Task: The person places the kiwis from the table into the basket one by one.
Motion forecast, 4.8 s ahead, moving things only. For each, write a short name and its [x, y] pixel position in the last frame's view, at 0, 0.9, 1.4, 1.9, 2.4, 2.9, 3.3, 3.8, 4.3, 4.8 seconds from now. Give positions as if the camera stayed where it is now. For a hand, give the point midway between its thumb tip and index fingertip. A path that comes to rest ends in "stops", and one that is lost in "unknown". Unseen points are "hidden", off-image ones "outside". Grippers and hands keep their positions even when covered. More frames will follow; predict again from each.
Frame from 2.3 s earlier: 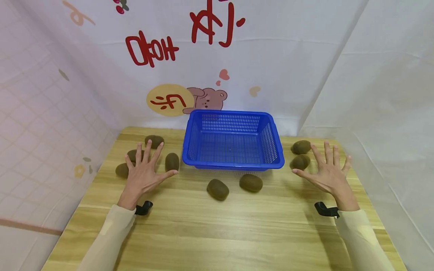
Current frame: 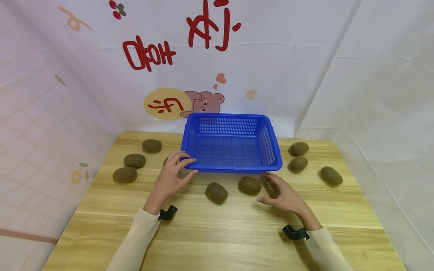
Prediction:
brown kiwi: [250, 185] [249, 185] [249, 187] [251, 186] [256, 175] [259, 161] [261, 152] [259, 149] [244, 144] [244, 144]
right hand: [261, 187] [247, 185] [247, 188] [247, 187] [253, 177] [256, 161] [257, 152] [255, 148] [257, 147] [264, 146]

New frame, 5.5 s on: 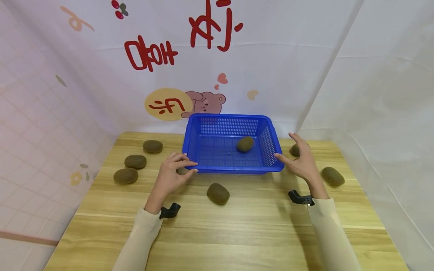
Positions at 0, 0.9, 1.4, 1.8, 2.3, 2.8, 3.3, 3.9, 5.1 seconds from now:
brown kiwi: [302, 162] [302, 162] [298, 166] [298, 164] [301, 158] [300, 149] [289, 145] [273, 142] [254, 143]
right hand: [284, 144] [300, 155] [300, 163] [300, 161] [301, 156] [300, 147] [289, 142] [272, 140] [268, 144]

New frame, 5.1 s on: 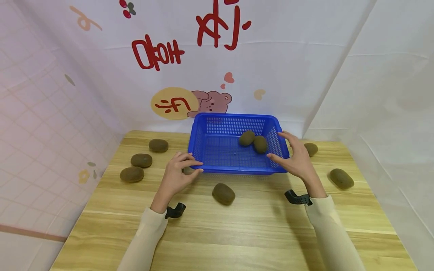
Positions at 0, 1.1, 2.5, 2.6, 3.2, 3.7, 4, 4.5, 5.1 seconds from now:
brown kiwi: [341, 178] [341, 178] [341, 178] [341, 178] [341, 178] [337, 175] [334, 171] [329, 166] [318, 156]
right hand: [275, 145] [303, 150] [342, 170] [343, 173] [344, 178] [340, 174] [336, 171] [329, 165] [318, 156]

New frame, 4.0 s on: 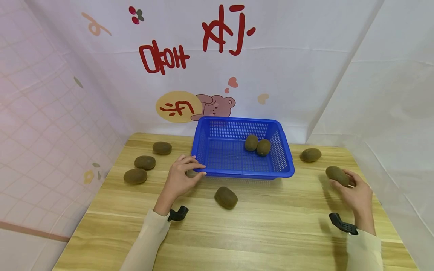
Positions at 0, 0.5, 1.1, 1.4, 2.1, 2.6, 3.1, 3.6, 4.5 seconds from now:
brown kiwi: [338, 175] [332, 170] [321, 160] [309, 156] [286, 153] [223, 143] stops
right hand: [339, 176] [333, 170] [322, 161] [309, 156] [286, 153] [284, 153] [292, 149] [305, 146] [314, 145]

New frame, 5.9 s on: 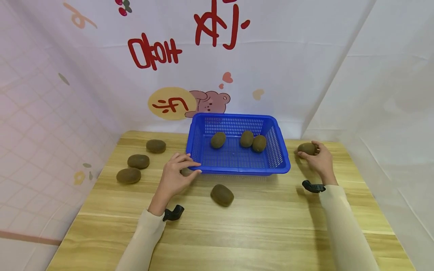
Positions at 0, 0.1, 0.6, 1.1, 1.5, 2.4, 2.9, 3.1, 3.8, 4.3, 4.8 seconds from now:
brown kiwi: [307, 149] [307, 148] [307, 145] [305, 141] [301, 139] [287, 141] [278, 146] [264, 163] stops
right hand: [308, 147] [309, 146] [308, 142] [306, 140] [302, 137] [286, 140] [277, 144] [277, 145] [275, 150] [266, 159] [256, 169]

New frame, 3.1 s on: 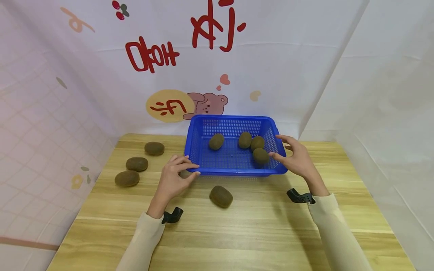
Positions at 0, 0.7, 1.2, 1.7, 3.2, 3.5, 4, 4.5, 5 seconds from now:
brown kiwi: [221, 196] [221, 196] [221, 196] [221, 196] [221, 196] [221, 196] [221, 195] [222, 195] [225, 187]
right hand: [274, 145] [273, 151] [264, 160] [254, 169] [225, 194] [222, 192] [220, 196] [221, 196] [224, 189]

